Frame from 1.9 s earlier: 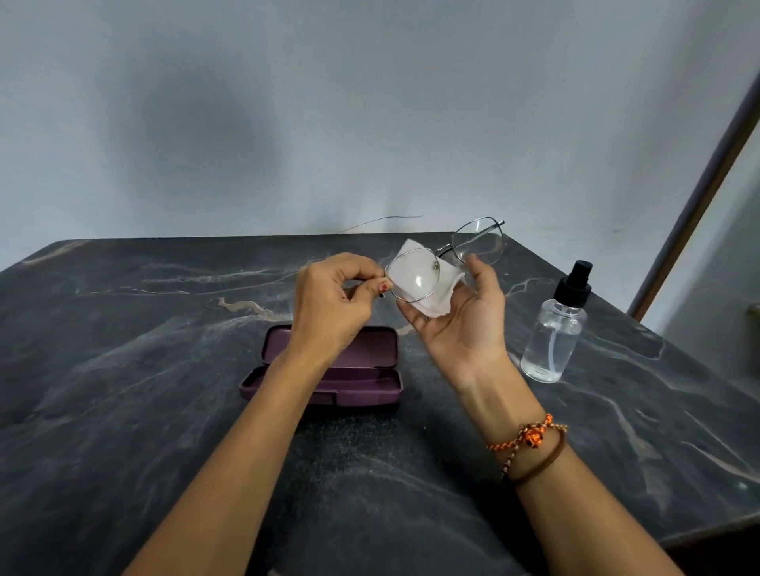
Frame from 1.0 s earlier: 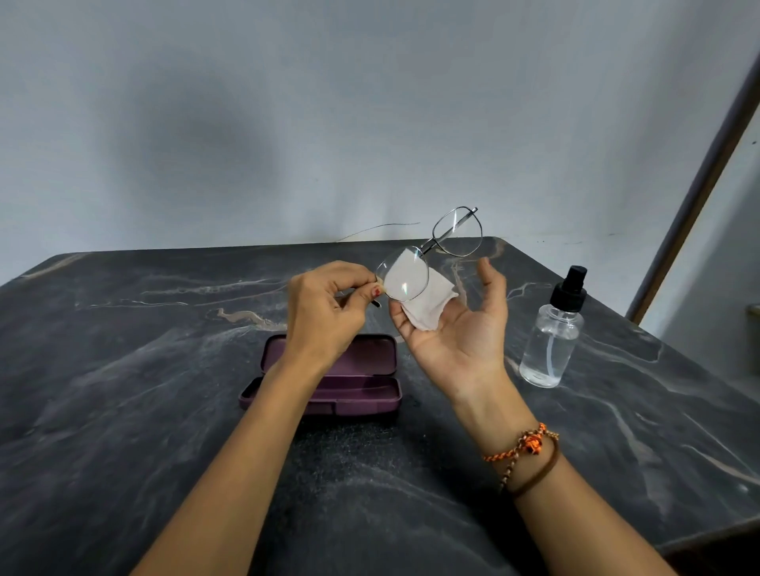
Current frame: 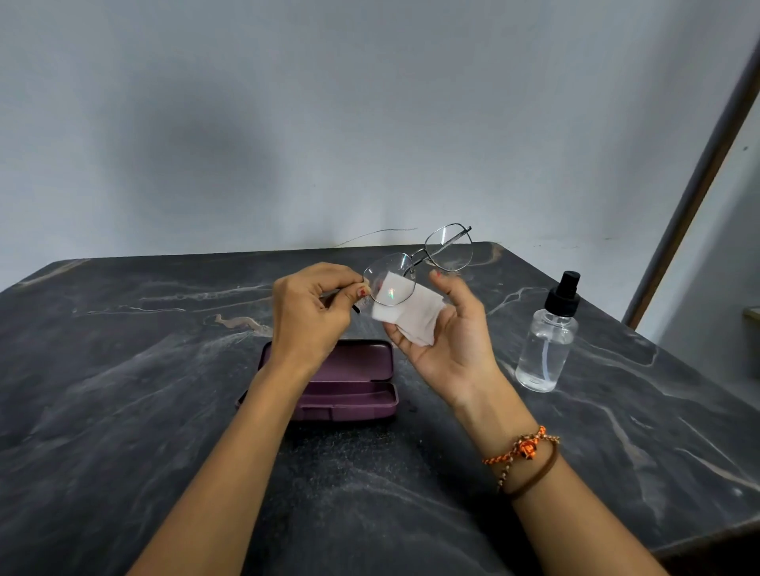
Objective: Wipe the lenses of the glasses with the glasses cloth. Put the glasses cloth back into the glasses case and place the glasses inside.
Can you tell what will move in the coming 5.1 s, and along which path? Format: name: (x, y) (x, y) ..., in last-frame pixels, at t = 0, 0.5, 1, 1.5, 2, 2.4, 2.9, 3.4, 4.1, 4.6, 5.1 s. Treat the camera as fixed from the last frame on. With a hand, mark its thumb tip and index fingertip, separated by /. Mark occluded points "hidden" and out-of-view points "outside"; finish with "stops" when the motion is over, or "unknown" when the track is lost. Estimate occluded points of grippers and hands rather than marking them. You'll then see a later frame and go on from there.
thin metal-framed glasses: (418, 260) (416, 256) (399, 245) (405, 251) (405, 251) (412, 262) (408, 276) (402, 271) (377, 281) (211, 351) (142, 446)
white glasses cloth: (408, 308) (412, 308) (436, 325) (439, 355) (440, 358) (446, 361) stops
left hand: (359, 284)/(365, 277) (357, 282)/(360, 273) (344, 276)/(348, 268) (349, 277)/(350, 268) (349, 276)/(350, 266) (350, 278)/(347, 251) (344, 280)/(340, 250) (343, 264)/(342, 251) (317, 270)/(313, 256) (89, 380)/(125, 338) (60, 452)/(63, 431)
right hand: (423, 271)/(392, 273) (416, 278)/(400, 279) (441, 320)/(436, 305) (450, 340)/(446, 328) (454, 341)/(452, 325) (488, 260)/(475, 250) (476, 256)/(459, 255) (464, 261)/(449, 260) (438, 275)/(432, 272) (306, 321)/(297, 329) (234, 415)/(223, 427)

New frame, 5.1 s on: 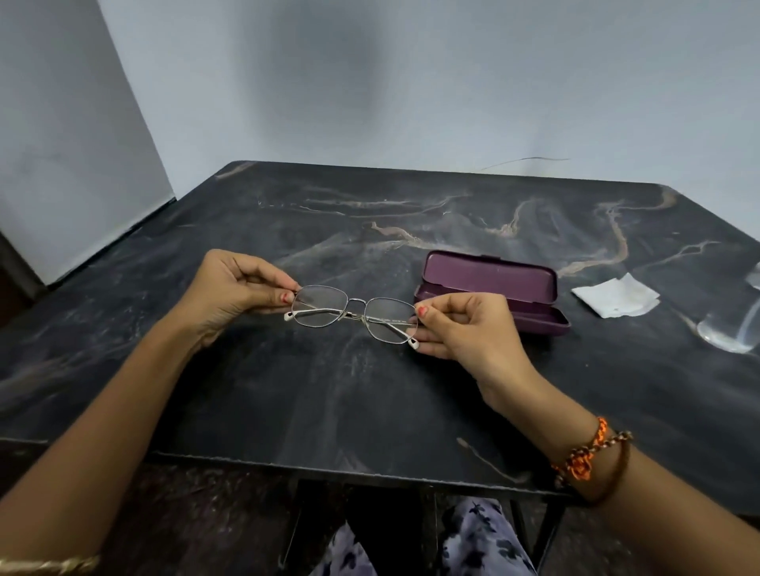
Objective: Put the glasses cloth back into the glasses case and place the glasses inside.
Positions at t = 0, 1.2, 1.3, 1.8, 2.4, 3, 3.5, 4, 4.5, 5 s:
white glasses cloth: (616, 297) (616, 297) (615, 297) (609, 299) (625, 283) (622, 243) (516, 265) (498, 299) (503, 307) (507, 309)
left hand: (294, 303)/(298, 288) (348, 204)/(350, 173) (434, 177)/(440, 144) (596, 255)/(618, 242) (595, 261)/(603, 257) (571, 223)/(574, 225) (455, 251)/(456, 228) (444, 290)/(451, 277) (443, 311)/(446, 292) (438, 308)/(450, 297)
right hand: (416, 305)/(409, 312) (514, 254)/(503, 268) (589, 221)/(570, 233) (638, 281)/(631, 282) (641, 264)/(626, 258) (637, 224)/(651, 201) (560, 266)/(573, 247) (541, 308)/(550, 293) (543, 315)/(547, 305) (548, 308)/(543, 306)

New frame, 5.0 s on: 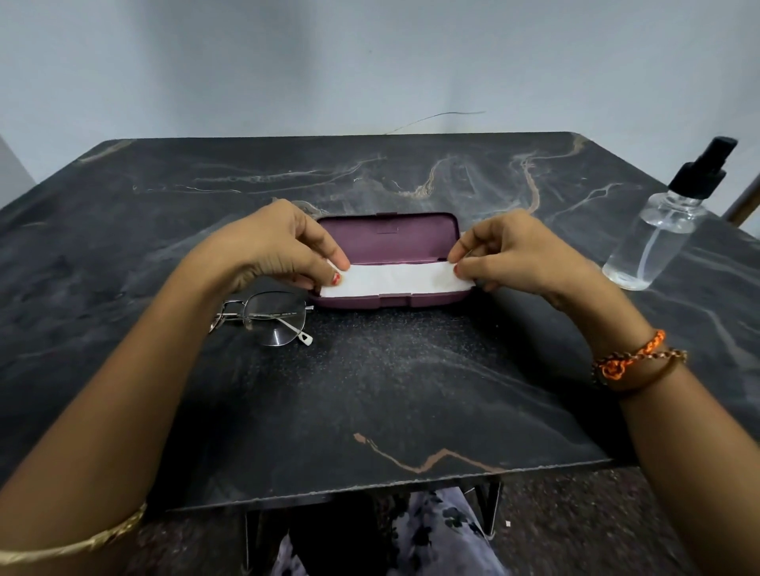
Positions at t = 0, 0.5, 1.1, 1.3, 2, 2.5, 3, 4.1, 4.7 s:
thin metal-framed glasses: (243, 316) (243, 316) (243, 316) (243, 316) (232, 316) (232, 320) (244, 241) (396, 250) (394, 269)
left hand: (338, 286)/(348, 272) (335, 303)/(339, 280) (351, 276)/(350, 268) (352, 259)/(349, 245) (165, 282)/(173, 301) (169, 298)/(179, 312) (163, 199)/(159, 202) (330, 254)/(333, 246) (328, 276)/(334, 263)
right hand: (457, 270)/(450, 269) (452, 279)/(447, 261) (428, 254)/(447, 263) (429, 227)/(444, 228) (328, 297)/(330, 316) (329, 291)/(327, 310) (345, 231)/(343, 245) (458, 245)/(461, 250) (460, 268)/(452, 263)

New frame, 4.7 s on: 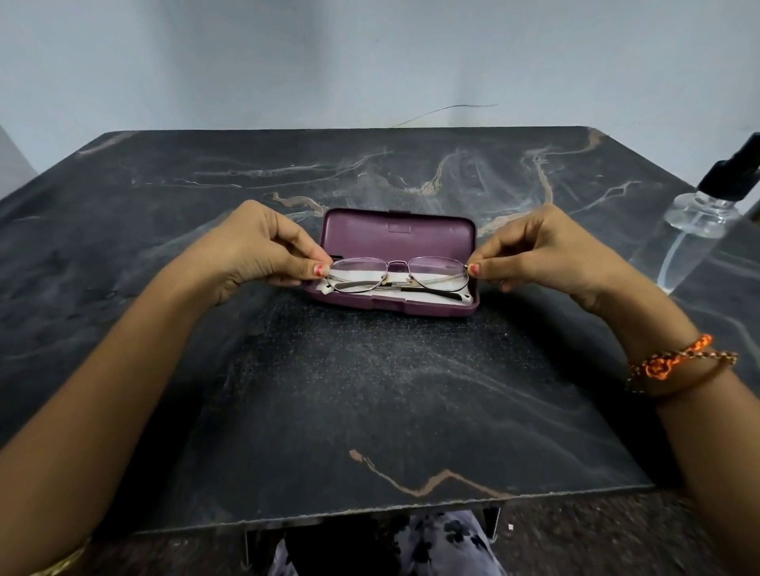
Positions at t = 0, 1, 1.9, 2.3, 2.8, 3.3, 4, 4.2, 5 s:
purple glasses case: (395, 262) (395, 262) (390, 258) (392, 235) (392, 243) (392, 243) (389, 258) stops
left hand: (328, 277)/(333, 265) (324, 282)/(330, 269) (307, 308)/(318, 229) (313, 299)/(328, 215) (318, 297)/(329, 216) (342, 276)/(332, 213) (345, 289)/(347, 227) (345, 294)/(351, 236) (342, 277)/(344, 240)
right hand: (467, 271)/(459, 266) (464, 279)/(462, 274) (469, 275)/(454, 227) (471, 202)/(458, 183) (466, 202)/(456, 199) (466, 202)/(461, 201) (443, 257)/(432, 235) (429, 295)/(426, 241) (438, 279)/(433, 237)

